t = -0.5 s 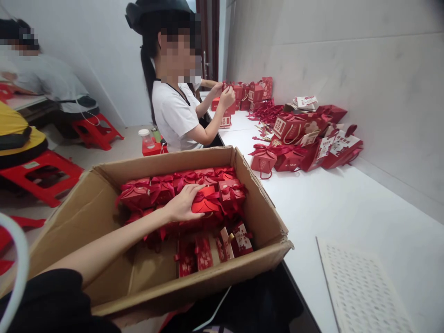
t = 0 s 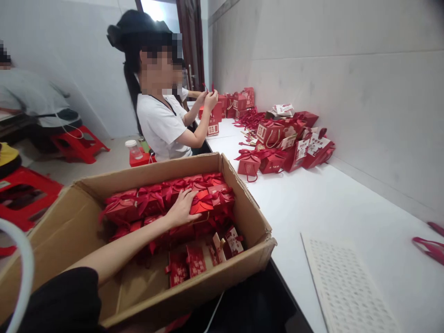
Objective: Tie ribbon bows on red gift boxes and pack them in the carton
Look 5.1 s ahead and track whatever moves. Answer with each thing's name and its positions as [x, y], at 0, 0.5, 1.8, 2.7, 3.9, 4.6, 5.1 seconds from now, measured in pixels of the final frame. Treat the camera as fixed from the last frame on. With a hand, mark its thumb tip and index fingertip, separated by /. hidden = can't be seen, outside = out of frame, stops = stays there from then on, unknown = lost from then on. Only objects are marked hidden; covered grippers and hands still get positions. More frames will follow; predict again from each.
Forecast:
left hand: [200, 214]/[199, 193] [222, 198]/[223, 178] [323, 281]/[330, 259] [326, 285]/[332, 259] [322, 284]/[329, 257] [336, 266]/[347, 253] [261, 159]/[243, 148]

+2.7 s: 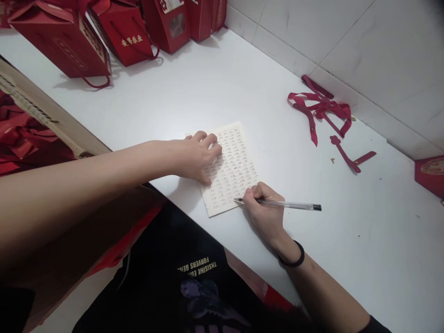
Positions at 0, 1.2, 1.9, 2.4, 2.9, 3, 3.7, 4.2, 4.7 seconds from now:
red hexagonal gift box with ribbon bow: [62, 39] [62, 39] [62, 39] [47, 40] [63, 46] [73, 56] [222, 163] [217, 174] [214, 174]
clear pen with black tip: [279, 203] [288, 198] [279, 197] [274, 191] [269, 185] [276, 192] [279, 193] [267, 201] [267, 201]
left hand: [211, 183]/[219, 156] [208, 184]/[217, 155] [206, 164]/[219, 143] [43, 15]/outside [61, 26]/outside [76, 37]/outside [239, 203]/[214, 136] [211, 163]/[221, 151] [221, 169]/[217, 158]
right hand: [246, 192]/[261, 206] [254, 188]/[269, 204] [268, 175]/[255, 187] unknown

